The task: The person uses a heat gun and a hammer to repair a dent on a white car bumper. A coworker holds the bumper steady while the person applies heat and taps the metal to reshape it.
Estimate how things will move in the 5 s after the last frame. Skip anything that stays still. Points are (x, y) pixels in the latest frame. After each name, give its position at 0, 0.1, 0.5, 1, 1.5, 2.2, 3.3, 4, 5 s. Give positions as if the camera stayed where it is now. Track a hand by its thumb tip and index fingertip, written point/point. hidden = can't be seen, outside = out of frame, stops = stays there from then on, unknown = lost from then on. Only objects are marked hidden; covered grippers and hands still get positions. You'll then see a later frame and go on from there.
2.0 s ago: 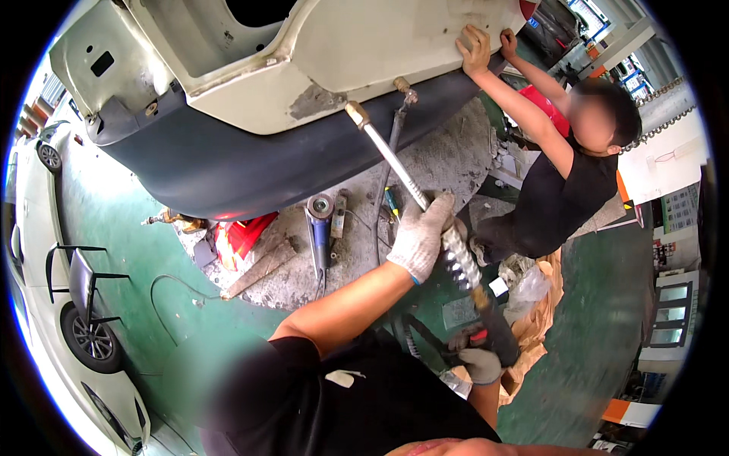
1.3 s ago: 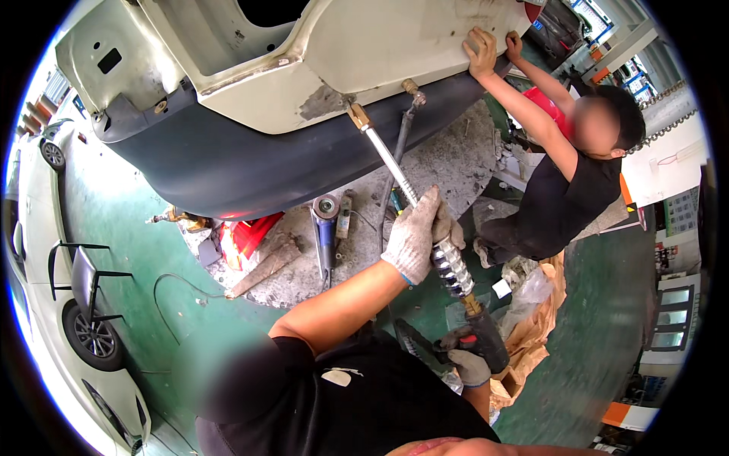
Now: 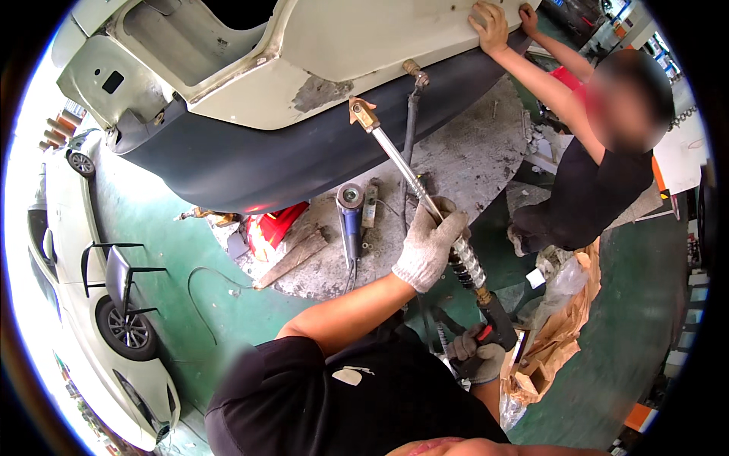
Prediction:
slide hammer dent puller gun: (459, 253) (453, 260) (436, 272) (445, 256) (441, 237) (478, 247) (451, 252) (454, 266) (422, 276)
left hand: (461, 215)/(454, 209) (454, 221)/(447, 220) (438, 227)/(438, 224) (441, 201)/(442, 201) (411, 133)/(418, 159) (466, 205)/(449, 198) (418, 170)/(426, 194) (442, 214)/(438, 222) (402, 208)/(400, 240)
right hand: (484, 353)/(476, 333) (476, 358)/(469, 337) (457, 365)/(456, 342) (466, 358)/(466, 335) (470, 368)/(475, 344) (502, 356)/(490, 333) (455, 366)/(458, 347) (462, 367)/(463, 348) (447, 351)/(457, 336)

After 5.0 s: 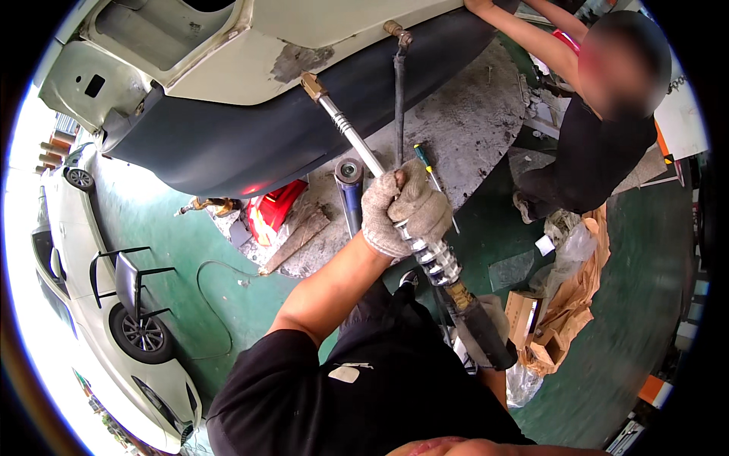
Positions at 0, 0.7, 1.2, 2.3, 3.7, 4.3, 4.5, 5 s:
slide hammer dent puller gun: (427, 245) (436, 246) (432, 231) (427, 282) (400, 187) stops
metal body hammer: (338, 212) (338, 212) (338, 212) hidden hidden (326, 200) (319, 223) (340, 279)
left hand: (395, 168)/(397, 203) (429, 207)/(431, 208) (412, 171)/(414, 182) (416, 269)/(422, 262) (345, 213)/(341, 216) (335, 216)/(328, 218) (324, 249)/(316, 246) (339, 96)/(370, 42)
right hand: (459, 323)/(469, 307) (464, 342)/(464, 321) (456, 332)/(463, 312) (464, 335)/(456, 337) (401, 271)/(401, 275) (385, 310)/(384, 315) (343, 269)/(341, 277) (376, 241)/(373, 243)

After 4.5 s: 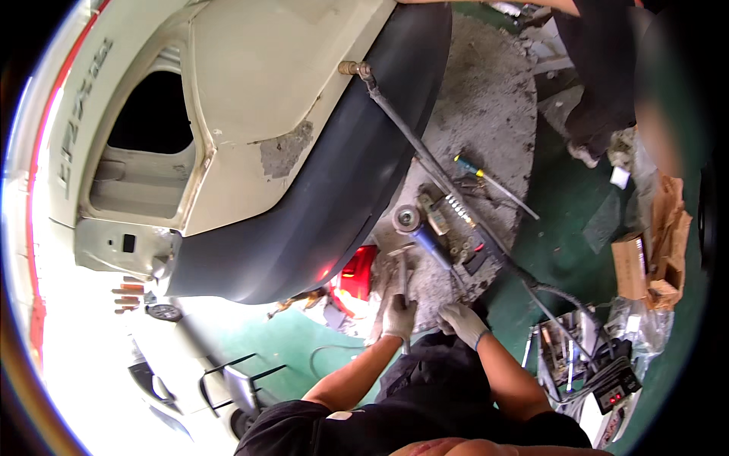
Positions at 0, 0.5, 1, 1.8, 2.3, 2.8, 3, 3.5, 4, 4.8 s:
metal body hammer: (402, 277) (444, 321) (393, 207) (342, 164) (390, 172) (344, 170) (326, 181) (330, 189) (353, 194) (340, 201)
left hand: (415, 301)/(406, 302) (341, 161)/(334, 95) (305, 218)/(307, 137) (208, 197)/(181, 146) (209, 196)/(177, 149) (209, 192)/(178, 150) (211, 191)/(178, 147) (209, 193)/(179, 150) (213, 189)/(181, 143) (217, 192)/(181, 145)
right hand: (439, 313)/(440, 321) (459, 272)/(457, 274) (381, 257)/(370, 263) (341, 211)/(341, 223) (350, 214)/(345, 225) (336, 222)/(334, 231) (332, 224)/(331, 236) (331, 230)/(332, 239) (331, 238)/(330, 247) (326, 246)/(330, 252)

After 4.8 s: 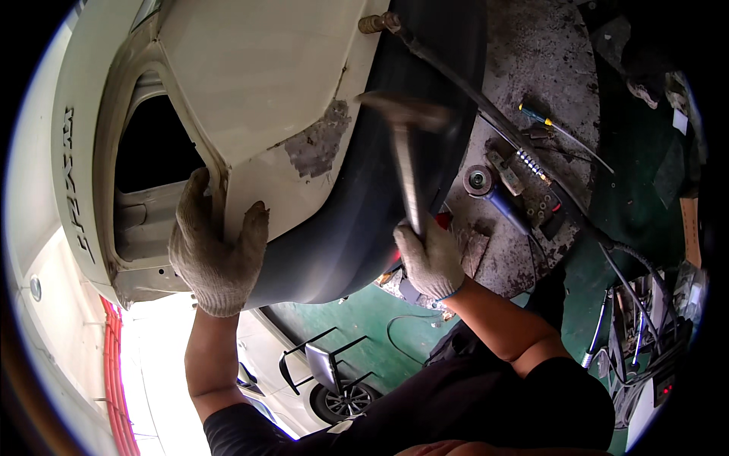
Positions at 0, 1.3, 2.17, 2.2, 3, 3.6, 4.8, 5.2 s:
metal body hammer: (406, 169) (402, 166) (431, 177) (402, 176) (390, 170) (411, 172) (389, 193) (409, 211)
left hand: (254, 202)/(197, 164) (252, 203)/(197, 167) (252, 202)/(196, 165) (253, 202)/(197, 165) (253, 203)/(197, 166) (251, 201)/(196, 164) (239, 196)/(200, 162) (241, 197)/(199, 163)
right hand: (394, 232)/(399, 237) (397, 227)/(402, 231) (399, 227)/(407, 231) (398, 227)/(406, 231) (395, 227)/(403, 231) (400, 231)/(406, 236) (395, 249)/(400, 252) (393, 257)/(401, 259)

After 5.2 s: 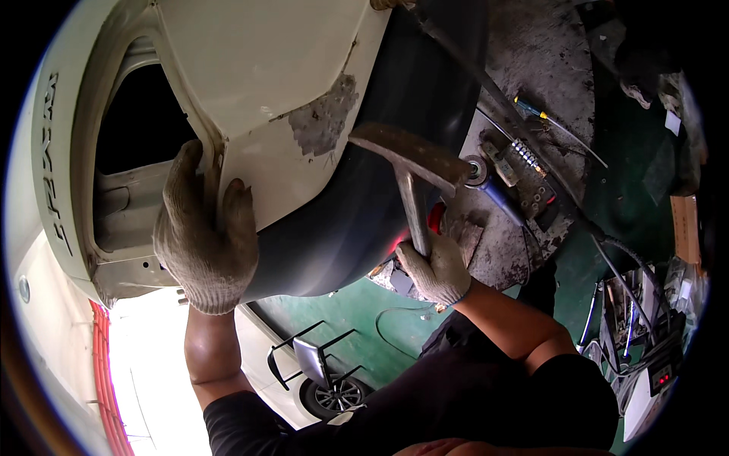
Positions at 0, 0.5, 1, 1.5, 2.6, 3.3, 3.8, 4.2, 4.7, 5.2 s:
metal body hammer: (410, 199) (403, 201) (379, 204) (422, 187) (374, 169) (387, 155) (371, 171) (383, 184) (415, 142) (427, 142)
left hand: (235, 180)/(190, 140) (227, 179)/(187, 143) (232, 178)/(190, 139) (306, 257)/(309, 161) (317, 231)/(299, 124) (310, 260)/(311, 155) (314, 259)/(288, 166) (312, 255)/(277, 164) (361, 255)/(345, 183) (403, 393)/(412, 396)
right hand: (394, 248)/(401, 249) (396, 247)/(404, 252) (384, 254)/(396, 258) (399, 249)/(398, 253) (377, 234)/(380, 239) (384, 223)/(386, 232) (382, 231)/(390, 239) (383, 236)/(387, 240) (400, 214)/(404, 224) (420, 208)/(431, 226)

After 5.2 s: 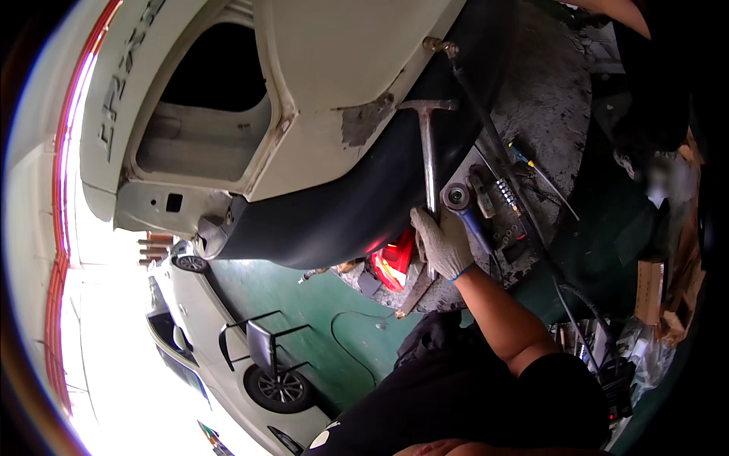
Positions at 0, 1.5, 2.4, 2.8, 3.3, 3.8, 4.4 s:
metal body hammer: (429, 160) (458, 168) (386, 172) (477, 217) (466, 283) (462, 271) (459, 262)
left hand: (351, 388)/(360, 393) (399, 151)/(420, 71) (353, 244)/(328, 185) (392, 271)/(393, 245) (417, 314)/(415, 312) (448, 310)/(445, 308) (491, 224)/(481, 229)
right hand: (412, 210)/(416, 228) (453, 216)/(446, 229) (391, 223)/(392, 229) (448, 253)/(449, 262) (469, 307)/(481, 300) (481, 293)/(486, 287) (561, 299)/(562, 297)

